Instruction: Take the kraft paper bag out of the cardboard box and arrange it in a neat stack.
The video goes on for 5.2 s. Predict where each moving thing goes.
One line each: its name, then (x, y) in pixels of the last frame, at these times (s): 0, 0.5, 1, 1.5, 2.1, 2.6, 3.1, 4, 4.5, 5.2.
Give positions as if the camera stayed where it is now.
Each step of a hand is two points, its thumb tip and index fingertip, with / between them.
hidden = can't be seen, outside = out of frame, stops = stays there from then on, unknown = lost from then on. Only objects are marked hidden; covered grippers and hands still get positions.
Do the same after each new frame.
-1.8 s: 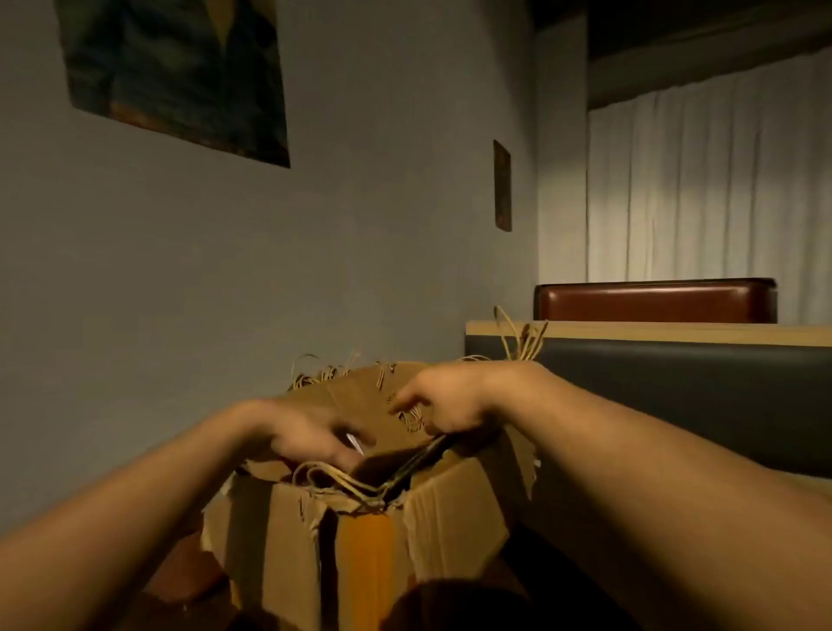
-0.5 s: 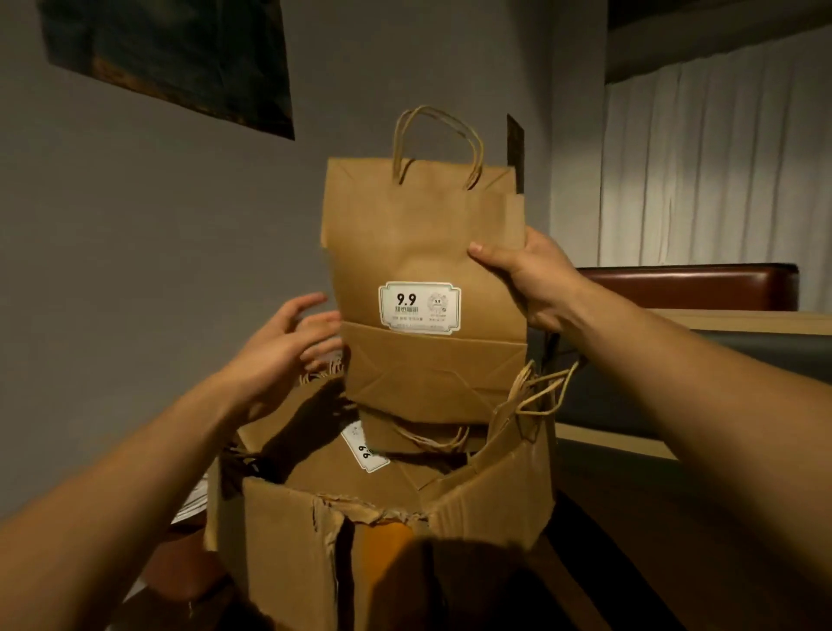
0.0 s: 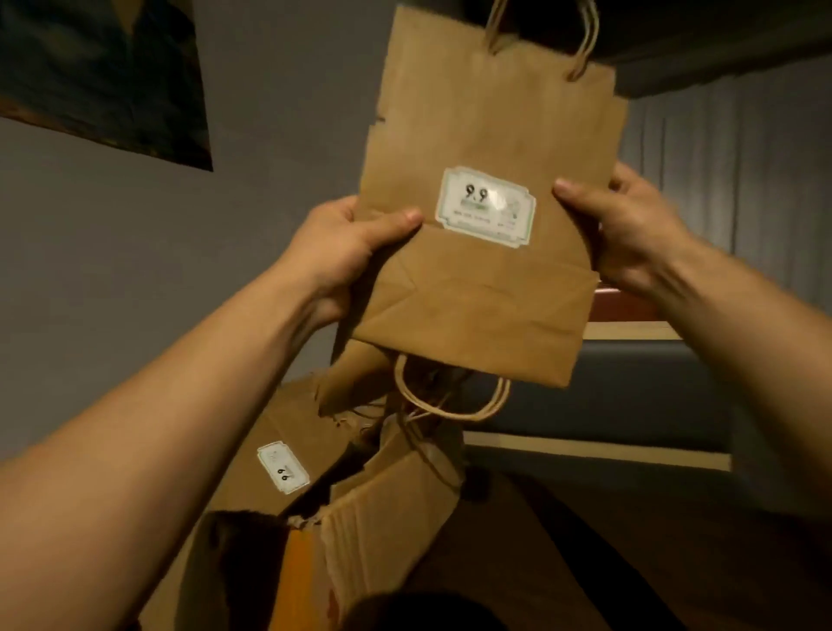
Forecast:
stack of kraft paper bags: (484, 221) (710, 494) (722, 630) (730, 624) outside (671, 565) outside (642, 581) (622, 570) (659, 538)
left hand: (419, 215)/(420, 212) (606, 432)/(631, 448) (560, 547)/(579, 555) (581, 568)/(581, 549) (574, 571)/(583, 564) (542, 543)/(568, 545) (542, 557)/(557, 565) (533, 530)/(573, 550) (587, 567)/(584, 555) (689, 593)/(685, 580)
right hand: (551, 189)/(555, 168) (777, 429)/(766, 425) outside outside/(808, 532) (604, 572)/(558, 546) (690, 451)/(678, 455) (806, 623)/(779, 616) outside (600, 605)/(595, 576) (701, 561)/(703, 543)

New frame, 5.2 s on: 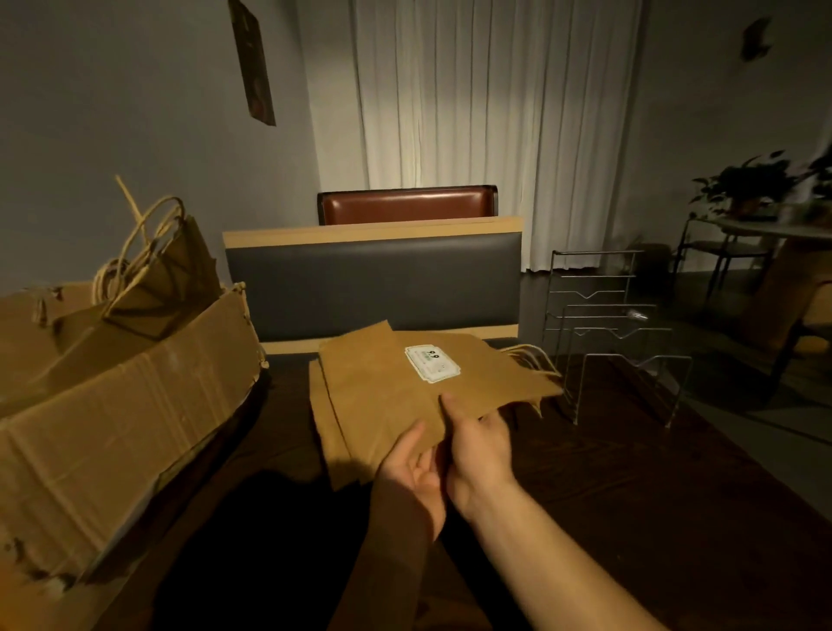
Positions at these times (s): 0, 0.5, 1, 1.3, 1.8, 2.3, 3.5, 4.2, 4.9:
stack of kraft paper bags: (416, 390) (411, 383) (421, 399) (450, 412) (481, 400) (463, 416) stops
wide kraft paper bag: hidden hidden hidden hidden hidden (149, 302) outside (322, 240) (402, 415)
left hand: (432, 427)/(434, 418) (373, 408)/(340, 368) (386, 474)/(370, 431) (407, 438)/(382, 394) (452, 423)/(456, 406) (327, 350)/(341, 317) outside (210, 138)/(229, 140) (314, 409)/(318, 403)
right hand: (440, 400)/(445, 385) (480, 379)/(480, 349) (477, 436)/(475, 411) (505, 416)/(516, 376) (528, 420)/(523, 410) (333, 322)/(309, 275) (47, 232)/(86, 133) (383, 211)/(377, 207) (449, 380)/(442, 370)

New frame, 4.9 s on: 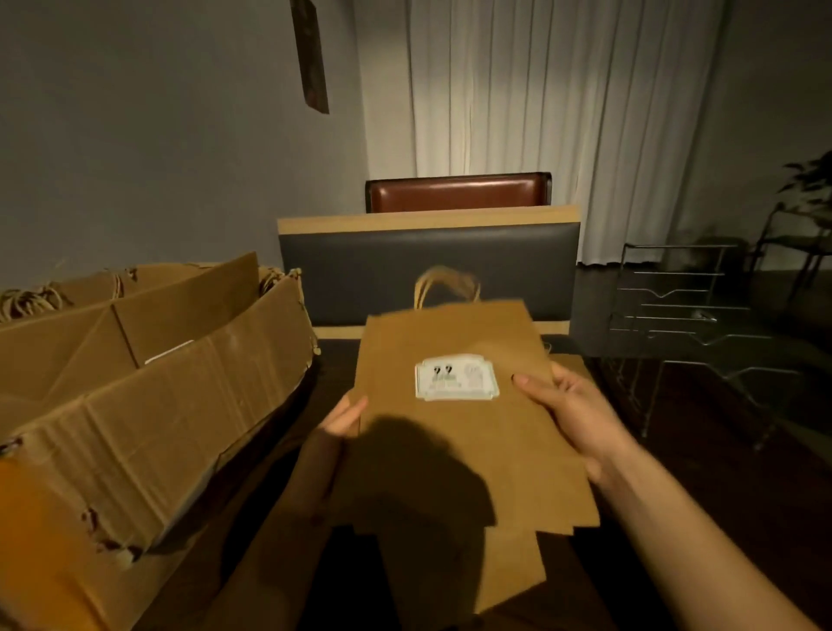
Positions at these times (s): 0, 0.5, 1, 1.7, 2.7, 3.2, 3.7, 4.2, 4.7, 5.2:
stack of kraft paper bags: (572, 367) (572, 367) (572, 367) (572, 367) (572, 367) (572, 367) (572, 367) (572, 367) (550, 411) (564, 397)
wide kraft paper bag: (462, 416) (522, 452) (546, 421) (557, 415) hidden hidden hidden hidden hidden hidden
wide kraft paper bag: hidden (391, 466) (430, 478) (378, 424) (552, 410) (552, 410) (552, 410) (552, 410) (548, 404) (550, 391)
narrow kraft paper bag: (462, 572) (425, 586) (422, 566) (422, 566) (421, 496) (540, 410) (436, 429) (398, 421) (380, 433) (380, 433)
narrow kraft paper bag: hidden hidden hidden hidden (369, 478) (403, 468) (374, 410) (398, 426) (377, 433) (377, 433)
left hand: (368, 402)/(371, 395) (360, 456)/(332, 414) (392, 472)/(340, 426) (304, 396)/(317, 394) (370, 438)/(394, 449) (343, 432)/(360, 430) (415, 453)/(403, 417) (389, 456)/(371, 406) (492, 409)/(462, 388) (509, 396)/(509, 373)
right hand: (514, 382)/(505, 370) (563, 420)/(558, 411) (583, 406)/(582, 380) (465, 426)/(466, 401) (438, 462)/(429, 456) (568, 391)/(551, 386) (470, 421)/(468, 408) (452, 458)/(464, 403) (567, 440)/(567, 416) (584, 421)/(621, 385)

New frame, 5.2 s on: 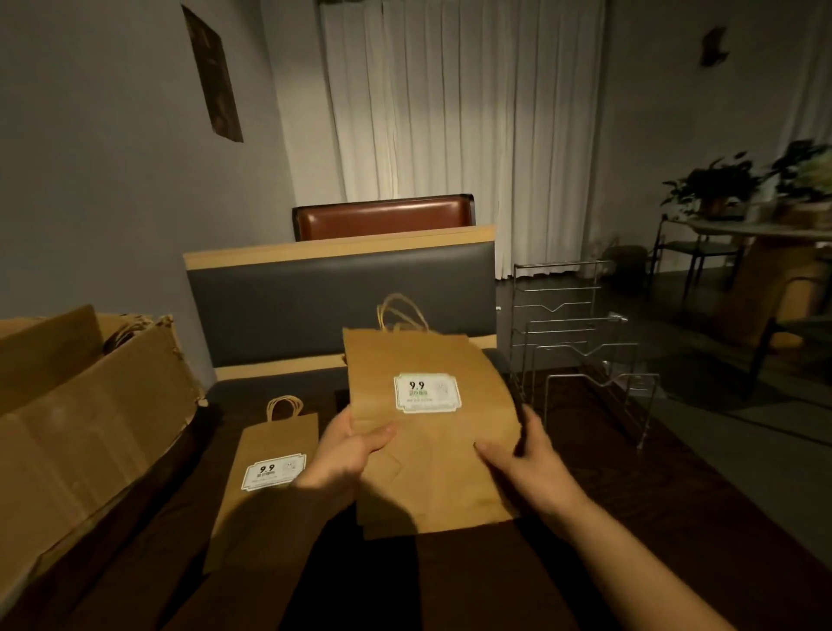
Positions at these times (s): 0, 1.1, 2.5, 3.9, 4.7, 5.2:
stack of kraft paper bags: (432, 432) (439, 430) (449, 437) stops
wide kraft paper bag: (432, 423) (440, 427) (450, 433) stops
pair of wide kraft paper bags: (46, 354) (46, 354) (12, 435) (269, 346) (219, 347) (257, 389)
left hand: (397, 431)/(397, 406) (391, 467)/(387, 430) outside outside outside outside/(34, 409)
right hand: (473, 447)/(512, 403) (498, 458)/(494, 431) outside (226, 298)/(227, 295) (1, 284)/outside (239, 297)/(209, 313)

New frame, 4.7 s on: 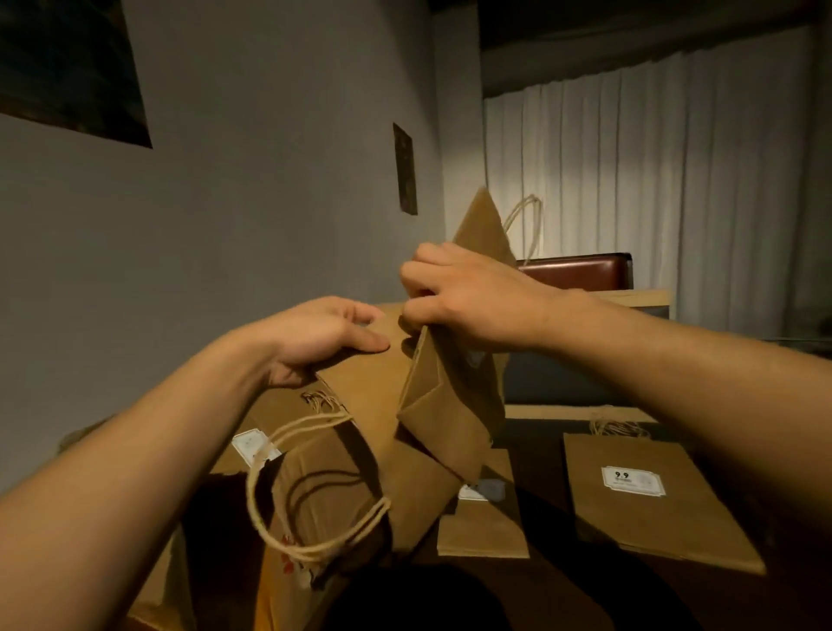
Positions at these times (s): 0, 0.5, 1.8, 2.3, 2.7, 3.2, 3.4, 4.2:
pair of wide kraft paper bags: (429, 384) (460, 424) outside outside outside (528, 545) (529, 573) (635, 497)
left hand: (394, 340)/(411, 341) (383, 412)/(438, 406) outside/(564, 623) (451, 619)/(442, 609) outside (470, 607)/(463, 551) outside/(472, 586) (603, 499)/(586, 481)
right hand: (423, 334)/(407, 323) (515, 350)/(493, 359) (494, 501)/(480, 495) outside outside (633, 610)/(662, 532) outside/(638, 593) (698, 511)/(696, 511)

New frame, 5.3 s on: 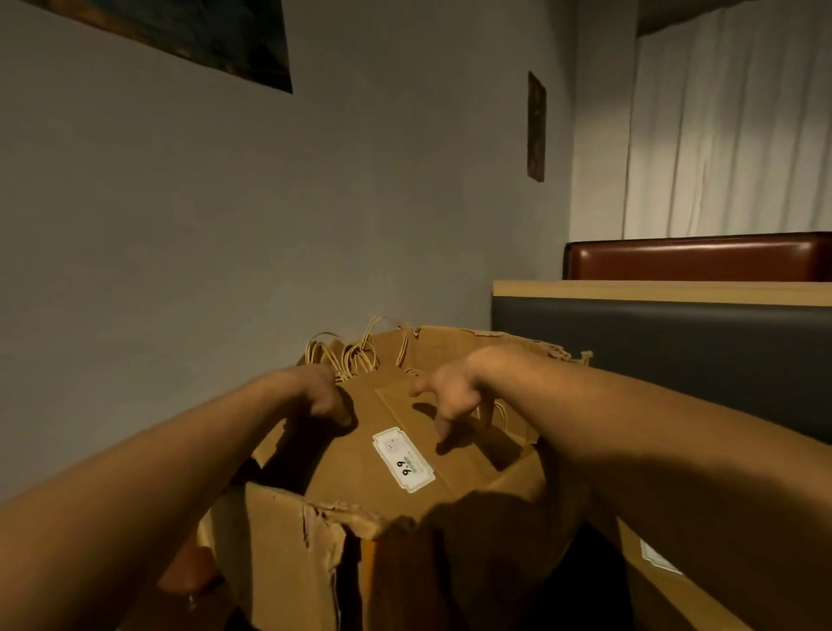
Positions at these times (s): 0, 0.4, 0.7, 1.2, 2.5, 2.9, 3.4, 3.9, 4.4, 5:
bunch of wide kraft paper bags: (397, 455) (399, 473) (404, 467) (402, 469) (443, 322) (476, 302) (488, 263) outside outside outside
bunch of mixed kraft paper bags: hidden hidden hidden hidden (351, 448) (390, 436) (351, 367) (469, 288) outside outside
left hand: (343, 423)/(329, 402) (359, 445)/(354, 427) (340, 421)/(335, 375) (334, 429)/(334, 425) (366, 387)/(365, 385) (401, 387)/(400, 393) (353, 286)/(352, 300) (537, 28)/(556, 12) (723, 630)/(717, 615) outside
right hand: (440, 438)/(410, 391) (445, 474)/(396, 420) (434, 482)/(377, 425) (394, 454)/(376, 426) (492, 293)/(490, 277) (523, 274)/(521, 268) (539, 247)/(533, 248) (802, 83)/(751, 111) outside outside

